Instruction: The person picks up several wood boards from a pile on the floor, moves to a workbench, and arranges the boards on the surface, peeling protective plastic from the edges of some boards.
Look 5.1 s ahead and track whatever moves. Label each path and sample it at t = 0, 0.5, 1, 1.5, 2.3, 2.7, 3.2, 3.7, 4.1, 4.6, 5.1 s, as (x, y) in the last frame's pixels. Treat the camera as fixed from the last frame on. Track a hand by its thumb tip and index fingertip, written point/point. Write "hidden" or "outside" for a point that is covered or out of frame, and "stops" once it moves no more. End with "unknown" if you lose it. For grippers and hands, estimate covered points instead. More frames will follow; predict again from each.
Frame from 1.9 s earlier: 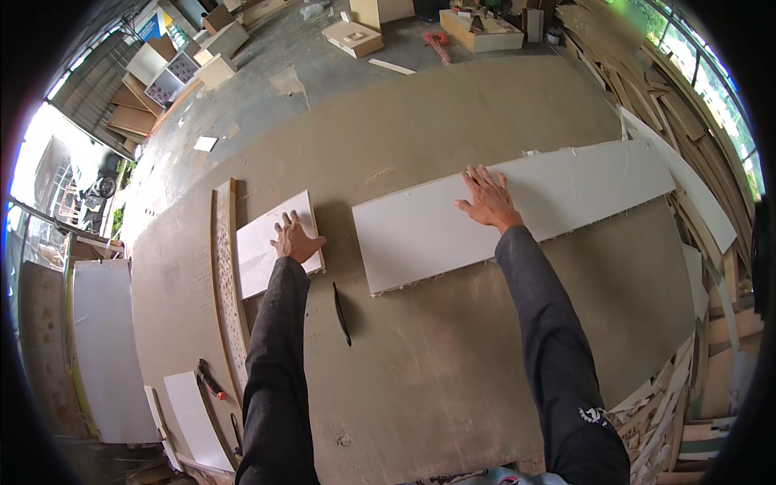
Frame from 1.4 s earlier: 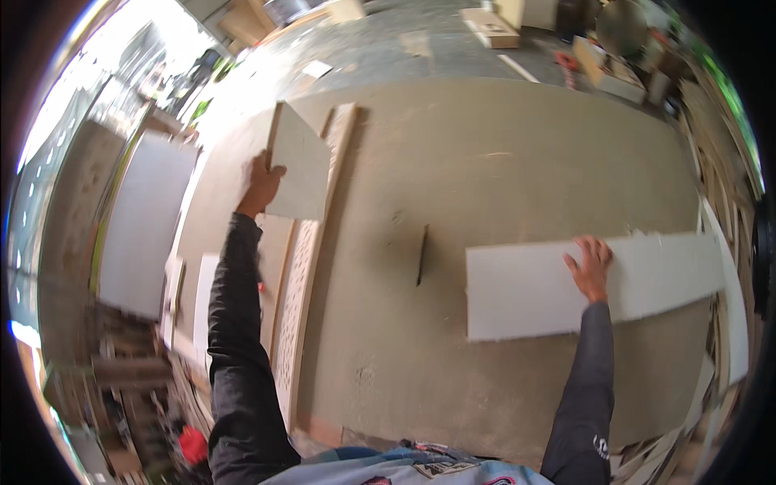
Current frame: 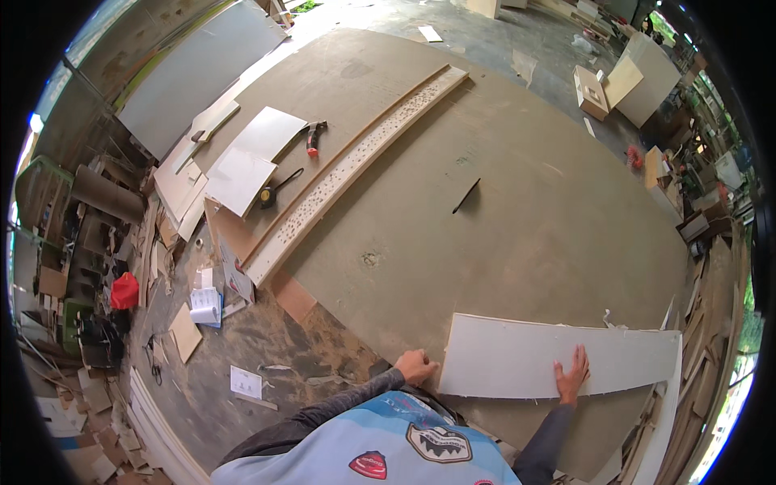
long white laminated board: (567, 359) (566, 361) (517, 379) (461, 362) (444, 340) (446, 329) (458, 314) (470, 318) (466, 315) (481, 301) (490, 293)
left hand: (436, 365)/(425, 364) (437, 379)/(438, 378) (367, 376)/(367, 378) (295, 314)/(296, 311) (296, 282)/(284, 286) (309, 275)/(300, 276) (320, 248)/(311, 250) (348, 264)/(349, 231) (337, 266)/(373, 239) (346, 250)/(383, 221) (353, 243)/(391, 211)
right hand: (554, 367)/(576, 346) (561, 341)/(576, 321) (501, 363)/(518, 344) (422, 392)/(440, 360) (407, 370)/(402, 353) (408, 362)/(404, 341) (416, 340)/(411, 319) (418, 333)/(417, 313) (449, 358)/(463, 336) (461, 341)/(475, 318) (469, 328)/(482, 306)

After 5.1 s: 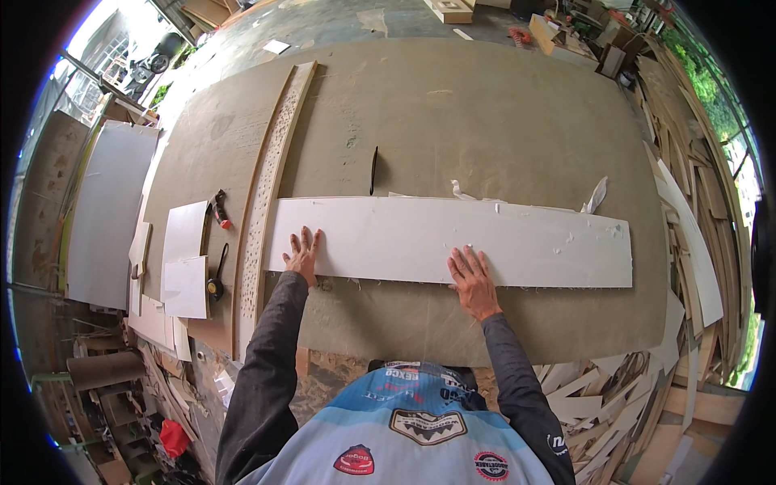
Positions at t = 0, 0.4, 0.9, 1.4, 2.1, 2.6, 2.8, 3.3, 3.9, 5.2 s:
long white laminated board: (451, 241) (452, 233) (454, 228) (455, 224) (454, 215) (454, 208) (454, 206) (456, 202) (458, 195) (459, 179)
left hand: (307, 279)/(318, 230) (306, 267)/(318, 220) (306, 262)/(318, 215) (304, 254)/(320, 209) (306, 244)/(320, 198) (305, 236)/(321, 191) (306, 234)/(322, 189) (307, 230)/(322, 184) (308, 223)/(323, 178) (309, 204)/(325, 162)
right hand: (452, 285)/(451, 259) (452, 274)/(450, 247) (453, 268)/(450, 239) unknown

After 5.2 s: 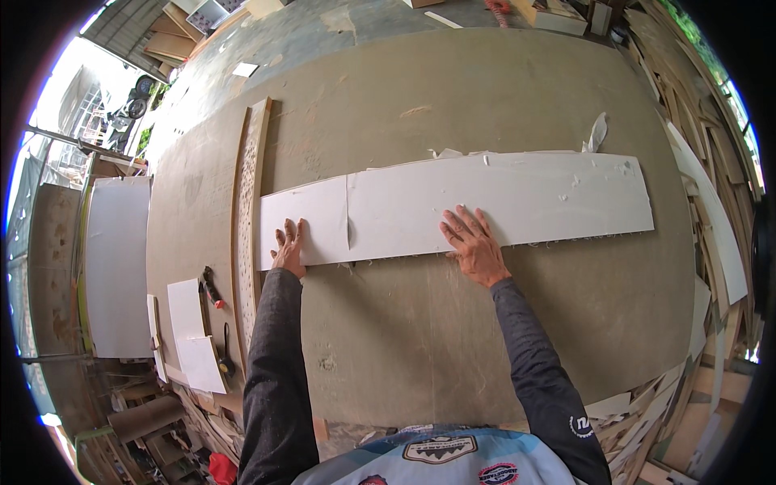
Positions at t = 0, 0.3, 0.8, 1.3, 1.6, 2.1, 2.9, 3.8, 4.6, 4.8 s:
long white laminated board: (456, 204) (477, 198) (537, 173) (543, 169) (542, 184) (572, 280) (595, 296) (642, 244) stops
small white rectangular panel: hidden (305, 216) (308, 183) (306, 163) stops
left hand: (296, 268)/(301, 220) (296, 262)/(301, 214) (294, 228)/(303, 182) (289, 221)/(275, 188) (266, 332)/(255, 318) (442, 379)/(441, 342) (490, 401)/(494, 371) (512, 416)/(510, 401) (321, 332)/(316, 329) (329, 329)/(321, 328)

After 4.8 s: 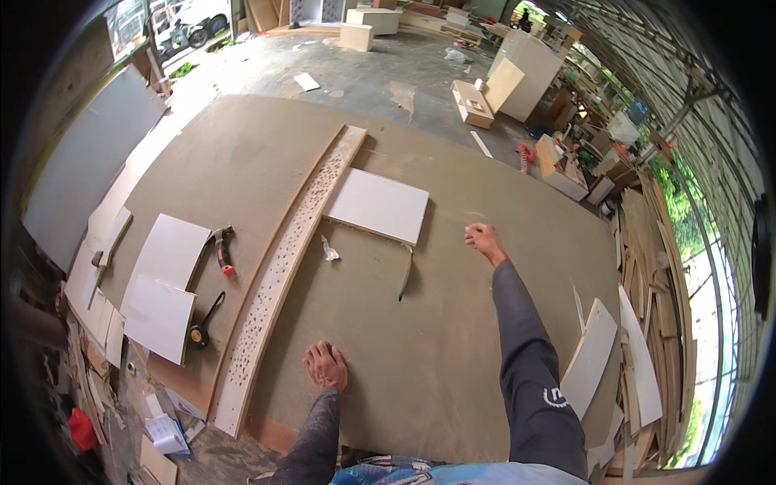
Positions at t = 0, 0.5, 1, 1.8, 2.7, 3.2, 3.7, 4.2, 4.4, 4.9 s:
small white rectangular panel: (158, 316) (158, 316) (158, 316) (158, 316) (148, 309) (298, 394) (349, 402) (354, 412) stops
small white rectangular panel: (378, 206) (383, 203) (372, 228) (272, 400) (373, 415) (465, 416) (470, 413) (471, 415) stops
left hand: (336, 350)/(327, 346) (344, 355)/(336, 351) (347, 342)/(341, 336) (153, 369)/(158, 365) (122, 331)/(114, 331) (237, 406)/(231, 398) (292, 417)/(287, 413) (431, 454)/(457, 420) stops
right hand: (466, 228)/(466, 231) (417, 203)/(418, 204) (436, 231)/(432, 222) (342, 407)/(330, 402) (436, 432)/(427, 436) (512, 418)/(510, 424) (522, 388)/(523, 379) (515, 378)/(515, 374) (514, 378)/(516, 376) (512, 395)/(512, 394)

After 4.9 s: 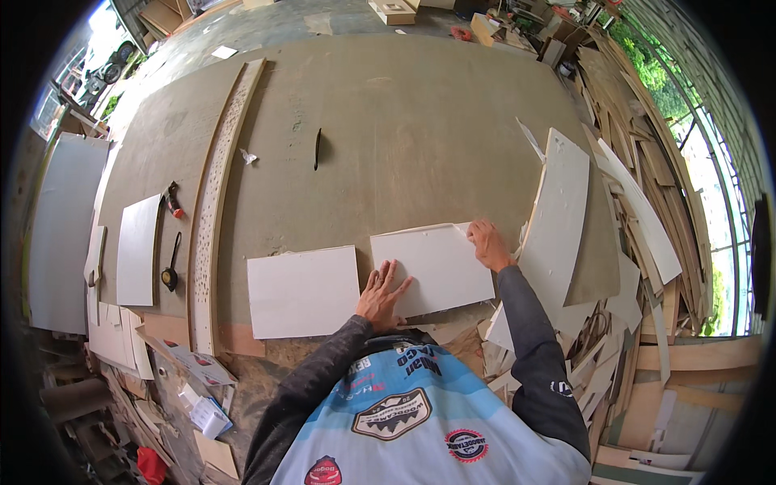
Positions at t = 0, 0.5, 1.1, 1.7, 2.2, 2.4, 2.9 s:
translucent protective plastic film: (462, 229) (438, 266) (432, 245) (389, 351) (409, 351) (393, 339) (394, 338)
left hand: (401, 322)/(412, 277) (403, 320)/(389, 262) (403, 320)/(381, 264) (404, 315)/(395, 270) (402, 354)/(406, 344) (380, 332)/(387, 310) (380, 333)/(392, 299)
right hand: (472, 238)/(472, 237) (413, 326)/(414, 318) (452, 259)/(451, 258) (421, 361)/(414, 364) (447, 293)/(449, 283) (492, 254)/(494, 248) (496, 276)/(496, 274)

